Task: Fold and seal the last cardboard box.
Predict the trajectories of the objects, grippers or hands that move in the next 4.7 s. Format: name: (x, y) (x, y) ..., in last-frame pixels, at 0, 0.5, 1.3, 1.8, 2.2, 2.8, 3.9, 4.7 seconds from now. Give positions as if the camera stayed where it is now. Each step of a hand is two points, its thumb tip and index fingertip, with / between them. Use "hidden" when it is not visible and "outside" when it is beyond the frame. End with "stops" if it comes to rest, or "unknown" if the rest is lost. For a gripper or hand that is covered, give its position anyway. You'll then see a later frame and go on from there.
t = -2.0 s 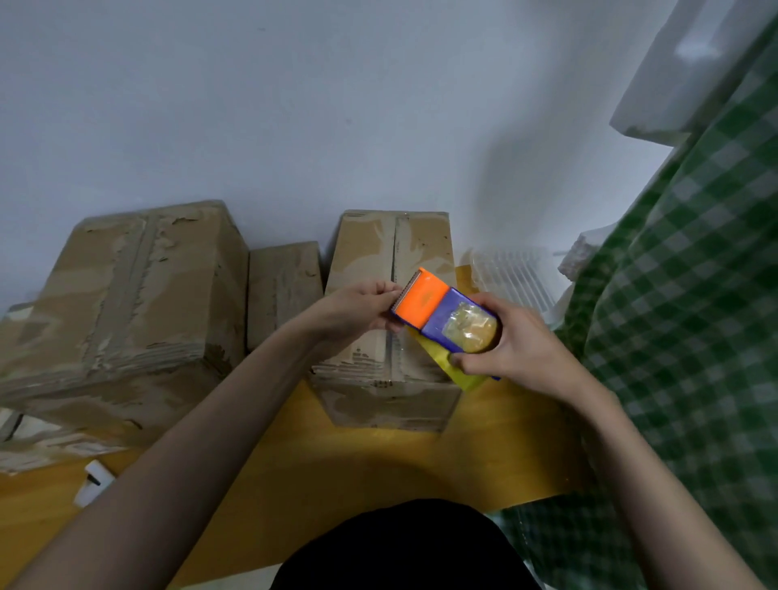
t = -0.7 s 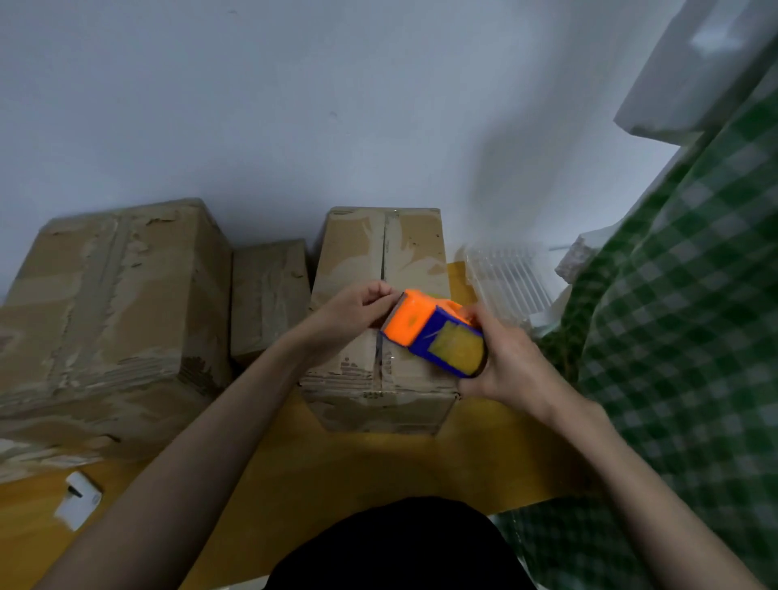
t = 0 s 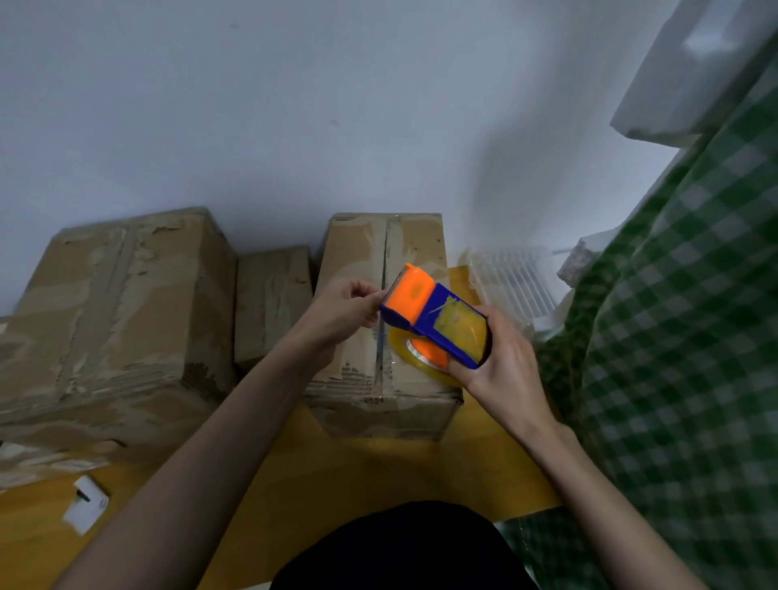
orange and blue tape dispenser: (438, 324) (424, 344) (348, 378) (349, 376) (349, 377) (384, 382) (438, 377) (455, 381)
left hand: (385, 292)/(386, 301) (325, 323)/(327, 327) (290, 390)/(292, 396) (281, 401)/(284, 363) (311, 444)/(312, 388) (324, 455)/(314, 380) (387, 441)/(363, 368) (378, 452)/(363, 372)
right hand: (433, 358)/(463, 313) (436, 377)/(451, 319) (361, 395)/(357, 339) (361, 398)/(359, 330) (363, 400)/(358, 332) (410, 406)/(414, 355) (463, 395)/(467, 350) (481, 407)/(487, 353)

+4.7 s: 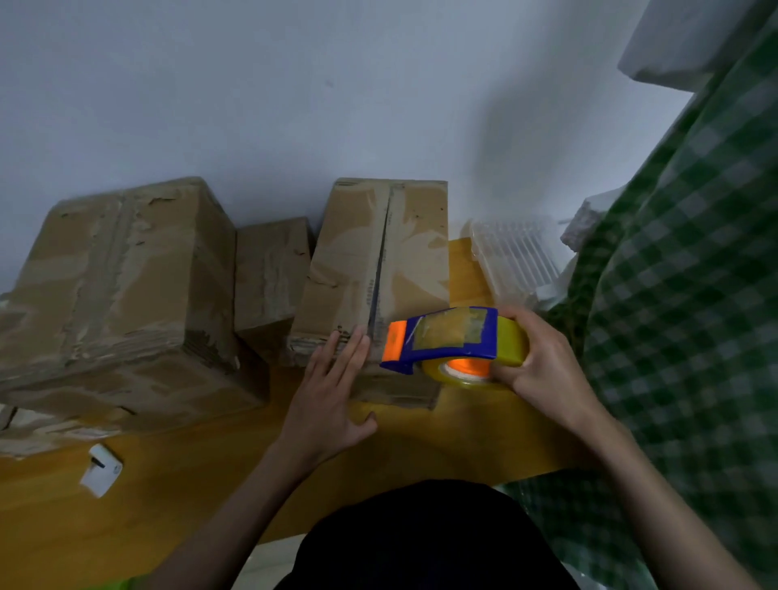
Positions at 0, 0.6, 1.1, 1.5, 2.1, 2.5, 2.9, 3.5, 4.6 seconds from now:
orange and blue tape dispenser: (455, 343) (537, 363) (546, 363) (547, 362) (558, 372) (537, 368) (498, 372) (482, 369) (503, 387)
left hand: (380, 415)/(363, 338) (378, 415)/(365, 340) (379, 416)/(364, 340) (462, 420)/(460, 341) (429, 428)/(442, 354) (430, 426)/(442, 351) (431, 435)/(445, 355) stops
right hand: (481, 368)/(486, 314) (558, 380)/(573, 339) (565, 375)/(579, 333) (562, 375)/(574, 334) (581, 391)/(596, 343) (578, 374)/(567, 341) (543, 372)/(518, 344) (499, 370)/(496, 331) (506, 403)/(498, 356)

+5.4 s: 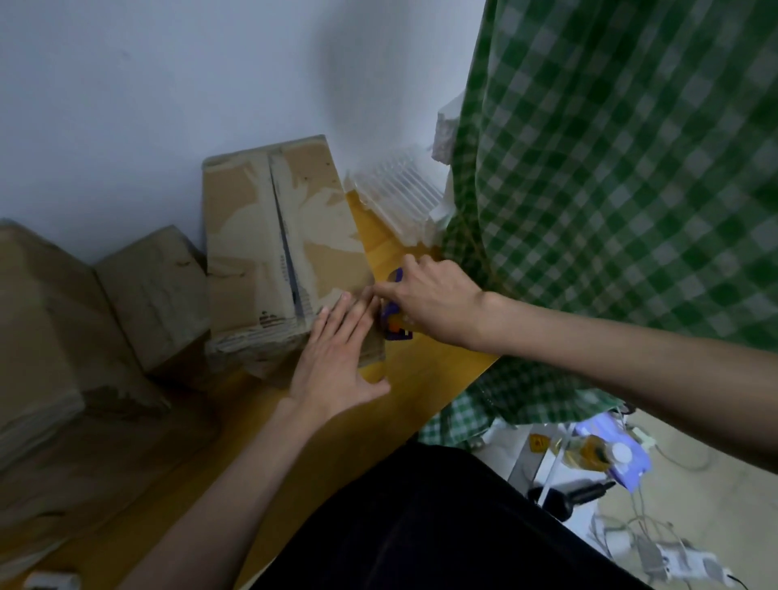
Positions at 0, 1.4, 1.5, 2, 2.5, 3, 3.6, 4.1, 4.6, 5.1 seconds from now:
orange and blue tape dispenser: (395, 314) (430, 308) (415, 309) (424, 334) (431, 312) (423, 321) stops
left hand: (393, 377)/(372, 296) (391, 383)/(375, 296) (390, 384)/(373, 296) (392, 377)/(373, 294) (391, 372)/(374, 292) (391, 371)/(375, 293) (389, 372)/(375, 294) (391, 375)/(375, 294) (328, 318)/(324, 276) (192, 344)/(200, 328)
right hand: (406, 295)/(377, 270) (442, 303)/(411, 284) (425, 298)/(393, 281) (423, 343)/(417, 313) (412, 340)/(418, 330) (398, 290)/(387, 321) (385, 317)/(390, 310) (392, 311)/(382, 307) (385, 328)/(388, 318) (377, 327)/(378, 310)

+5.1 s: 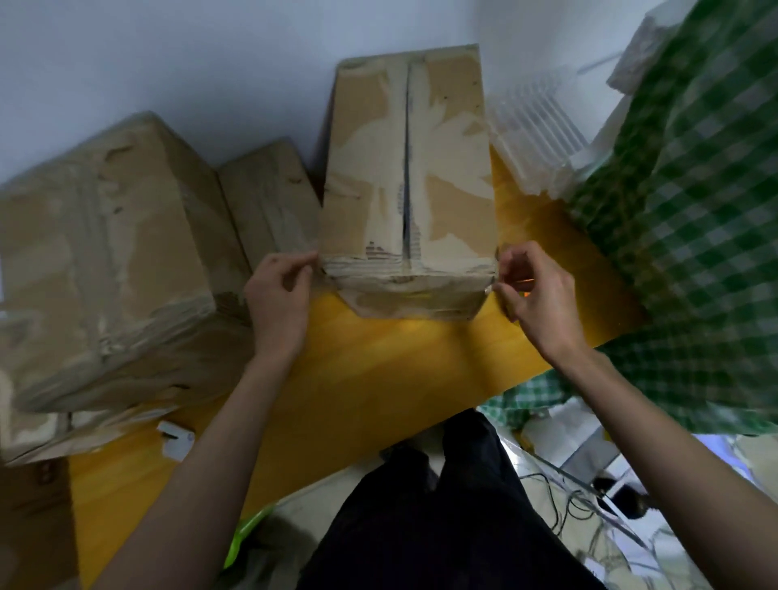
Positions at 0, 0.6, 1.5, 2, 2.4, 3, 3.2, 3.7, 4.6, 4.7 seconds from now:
left hand: (307, 266)/(315, 252) (318, 289)/(307, 253) (335, 280)/(329, 286) (352, 287)/(330, 290) (356, 285)/(342, 277) (420, 281)/(414, 276) (363, 284)/(352, 277) (355, 302)/(345, 271) (417, 184)/(411, 151) (419, 157)/(413, 127)
right hand: (494, 285)/(503, 267) (529, 275)/(517, 247) (500, 277)/(506, 279) (487, 278)/(501, 274) (494, 276)/(504, 273) (439, 274)/(443, 274) (477, 275)/(491, 270) (476, 294)/(466, 262) (467, 284)/(429, 254) (473, 282)/(428, 255)

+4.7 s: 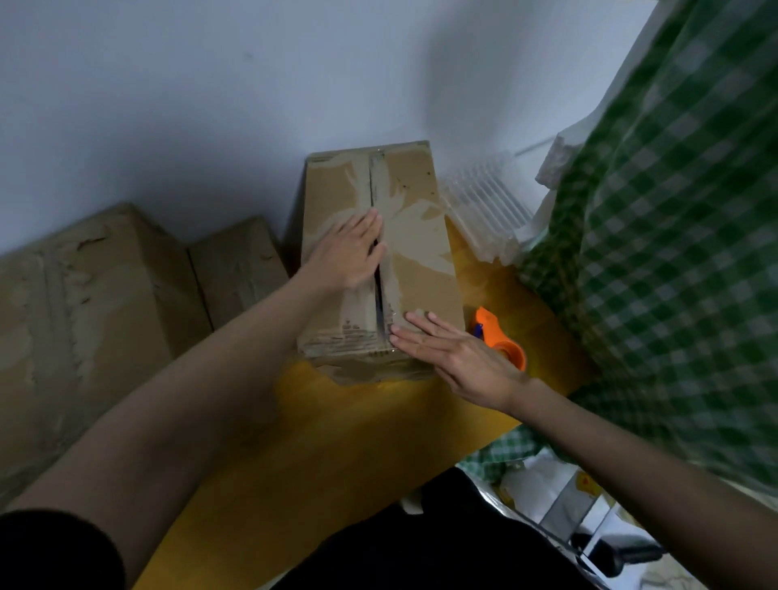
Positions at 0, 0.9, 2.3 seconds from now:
left hand: (384, 242)/(378, 214) (377, 202)/(366, 171) (385, 333)/(346, 296)
right hand: (437, 356)/(395, 332) (446, 350)/(426, 311) (477, 281)/(490, 249)

